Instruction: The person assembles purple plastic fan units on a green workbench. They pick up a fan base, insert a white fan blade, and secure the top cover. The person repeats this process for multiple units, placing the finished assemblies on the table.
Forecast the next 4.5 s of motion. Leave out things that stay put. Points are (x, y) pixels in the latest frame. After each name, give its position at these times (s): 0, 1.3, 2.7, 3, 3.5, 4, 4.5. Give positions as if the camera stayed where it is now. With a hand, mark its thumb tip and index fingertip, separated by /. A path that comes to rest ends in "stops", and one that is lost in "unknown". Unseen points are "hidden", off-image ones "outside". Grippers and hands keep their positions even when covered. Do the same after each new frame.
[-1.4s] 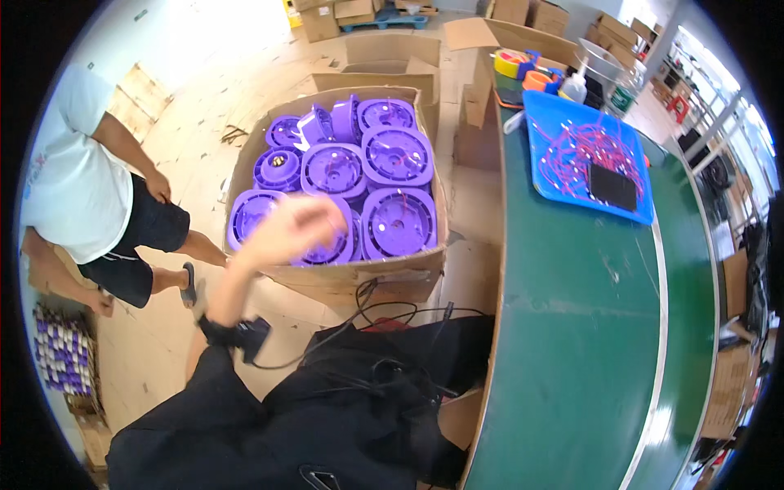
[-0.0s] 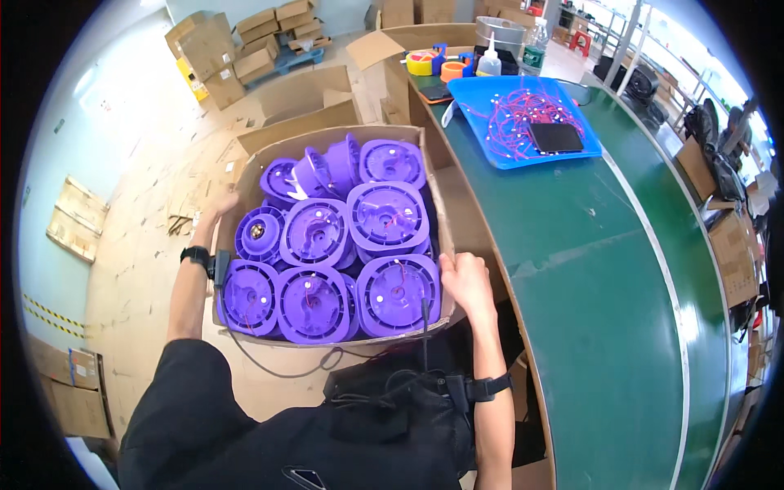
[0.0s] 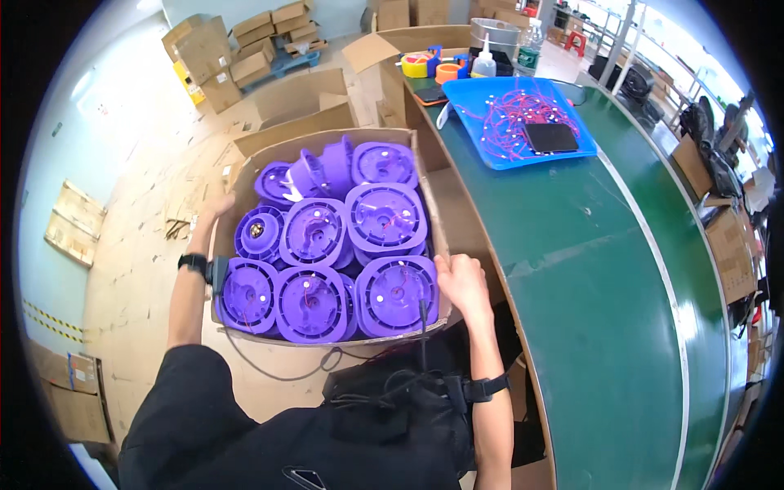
cardboard box of purple fan parts: (328, 239) (355, 185) stops
purple fan base: (385, 217) (647, 332) (704, 339) (709, 337) (730, 349) (728, 358) (731, 342)
purple fan base: (383, 165) (383, 165) (452, 165) (657, 246) (692, 249) (687, 230) (683, 220)
left hand: (234, 193)/(230, 178) (638, 301)/(640, 312) (436, 132)/(444, 121) (638, 216)/(628, 207) (663, 249)/(683, 249) (668, 247)/(682, 237) (655, 231)/(666, 221)
right hand: (440, 258)/(449, 272) (663, 375)/(650, 349) (698, 319)/(687, 310) (700, 326)/(690, 315) (712, 355)/(709, 342) (693, 373)/(706, 372) (691, 375)/(705, 364)

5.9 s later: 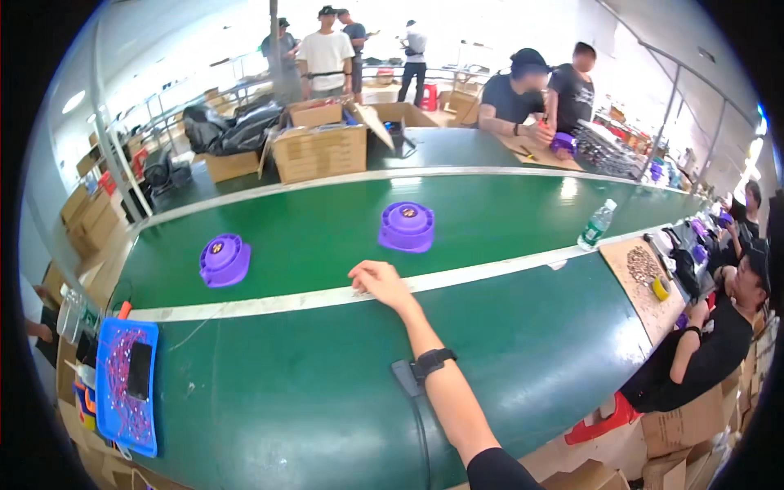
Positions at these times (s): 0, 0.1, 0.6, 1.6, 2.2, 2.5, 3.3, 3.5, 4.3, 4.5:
purple fan base with white blade: hidden hidden hidden (338, 296) (355, 290) (360, 290) (358, 289) (361, 276) (350, 285) (359, 281)
left hand: (156, 456)/(155, 454) (159, 439)/(159, 437) (138, 414)/(139, 408) (302, 282)/(311, 271) (330, 286)/(332, 269) (330, 286)/(334, 270) (331, 304)/(333, 273) (326, 291)/(315, 249) (350, 304)/(326, 253) (357, 302)/(329, 253)
right hand: (358, 272)/(351, 276) (361, 271)/(354, 275) (355, 272)/(349, 275) (359, 269)/(348, 259) (367, 257)/(368, 257) (370, 261)/(371, 255) (378, 246)/(369, 256) (383, 241)/(373, 248) (346, 256)/(364, 243) (354, 255)/(371, 241)

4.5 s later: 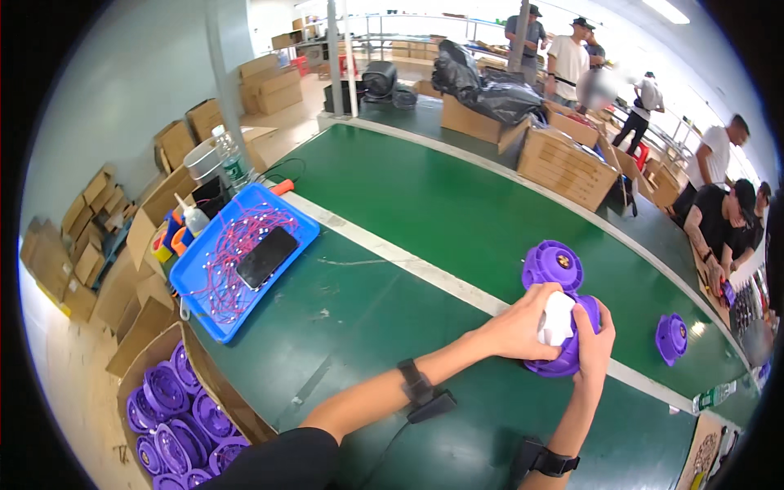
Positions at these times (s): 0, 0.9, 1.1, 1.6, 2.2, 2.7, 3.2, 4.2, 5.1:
purple fan base with white blade: (565, 331) (524, 319) (481, 255) (481, 262) (476, 282) (462, 240) (442, 205) (503, 229) (503, 229)
purple fan base: hidden hidden hidden hidden hidden hidden hidden (170, 387) (444, 318)
left hand: (554, 350)/(558, 288) (522, 328)/(533, 280) (464, 241)/(500, 244) (458, 244)/(499, 255) (450, 254)/(475, 250) (476, 245)/(491, 210) (440, 211)/(450, 183) (153, 379)/(143, 379) (428, 283)/(419, 284)
right hand: (577, 306)/(589, 299) (557, 300)/(575, 290) (596, 293)/(588, 283) (547, 298)/(537, 297) (535, 304)/(544, 293) (541, 327)/(545, 321) (539, 325)/(537, 316) (565, 318)/(563, 312) (547, 318)/(543, 313)

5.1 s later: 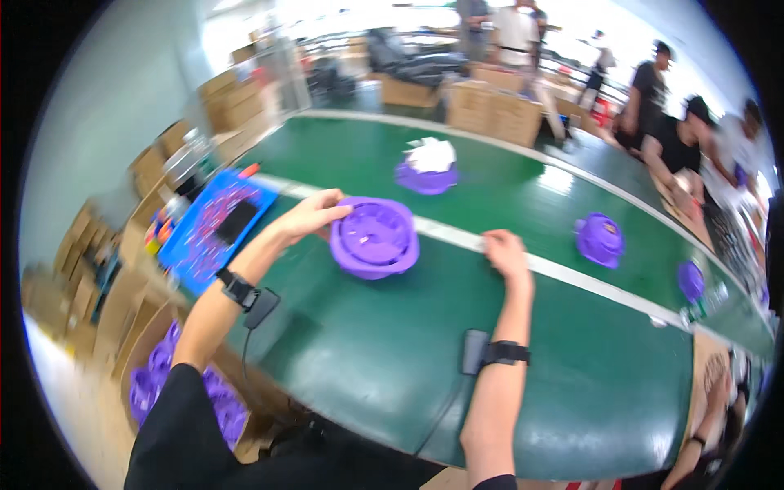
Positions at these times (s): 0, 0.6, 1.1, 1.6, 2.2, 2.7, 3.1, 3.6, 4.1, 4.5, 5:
purple fan base: (374, 238) (416, 229) (420, 237) (418, 235) (417, 225) (396, 162) (393, 168) (376, 149) (375, 155) (402, 163) (402, 163)
left hand: (352, 207)/(349, 213) (391, 204)/(400, 211) (391, 210)/(411, 216) (388, 212)/(408, 218) (372, 218)/(403, 225) (414, 221)/(393, 169) (412, 223)/(397, 172) (375, 168)/(363, 134) (369, 156)/(366, 137) (420, 224)/(423, 219) (425, 229)/(417, 234)
right hand: (486, 238)/(484, 237) (446, 236)/(438, 231) (441, 244)/(436, 236) (435, 254)/(441, 226) (428, 255)/(439, 211) (457, 239)/(459, 221) (456, 238)/(448, 230) (448, 239)/(437, 230) (443, 234)/(433, 226) (446, 235)/(436, 227) (451, 237)/(441, 230)

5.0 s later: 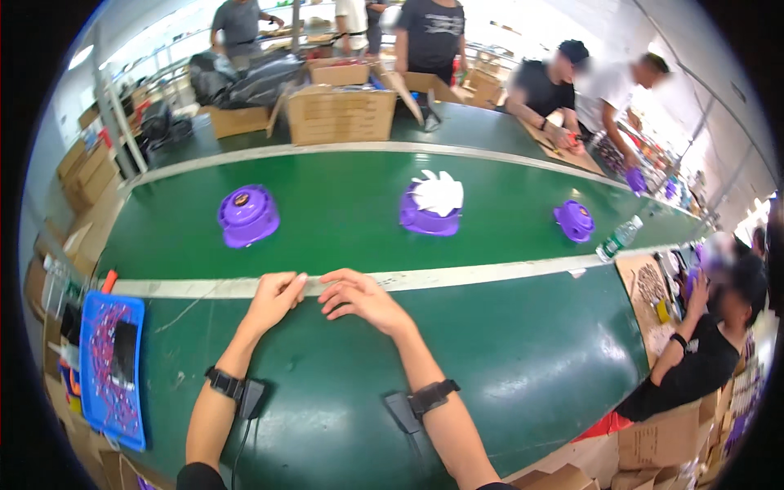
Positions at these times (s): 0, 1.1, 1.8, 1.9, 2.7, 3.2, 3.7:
purple fan base: hidden outside (226, 460) (256, 404) (296, 371) (288, 428) (203, 237)
left hand: (304, 285)/(299, 292) outside (218, 384)/(221, 333) (221, 315)/(254, 278) (239, 328)/(290, 308) (243, 413)/(291, 324) (229, 235)/(205, 196)
right hand: (337, 287)/(322, 282) (321, 277)/(312, 271) (282, 406)/(284, 360) (324, 359)/(326, 319) (328, 351)/(291, 292) (329, 364)/(284, 343) (407, 279)/(396, 260)

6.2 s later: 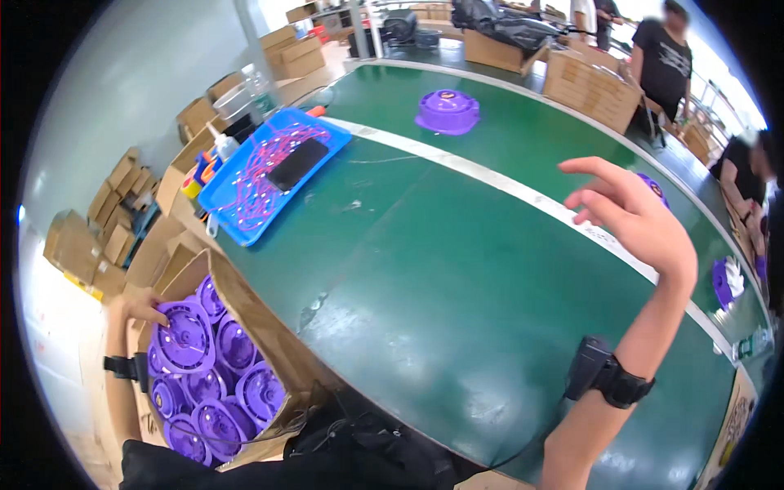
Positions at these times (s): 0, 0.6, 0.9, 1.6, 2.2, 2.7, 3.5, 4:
purple fan base: (184, 336) (540, 183) (585, 224) (493, 243) (492, 220) (460, 209) (391, 106) (400, 102)
left hand: (163, 327)/(168, 312) (484, 185)/(488, 132) (510, 185)/(540, 154) (395, 249)/(516, 172) (448, 237)/(523, 151) (415, 223)/(461, 165) (409, 115)/(408, 91) (418, 133)/(426, 121)
right hand: (587, 197)/(569, 175) (550, 237)/(560, 116) (600, 235)/(605, 193) (545, 246)/(514, 193) (526, 217)/(496, 168) (510, 229)/(504, 188) (623, 232)/(624, 187) (616, 221)/(613, 180)

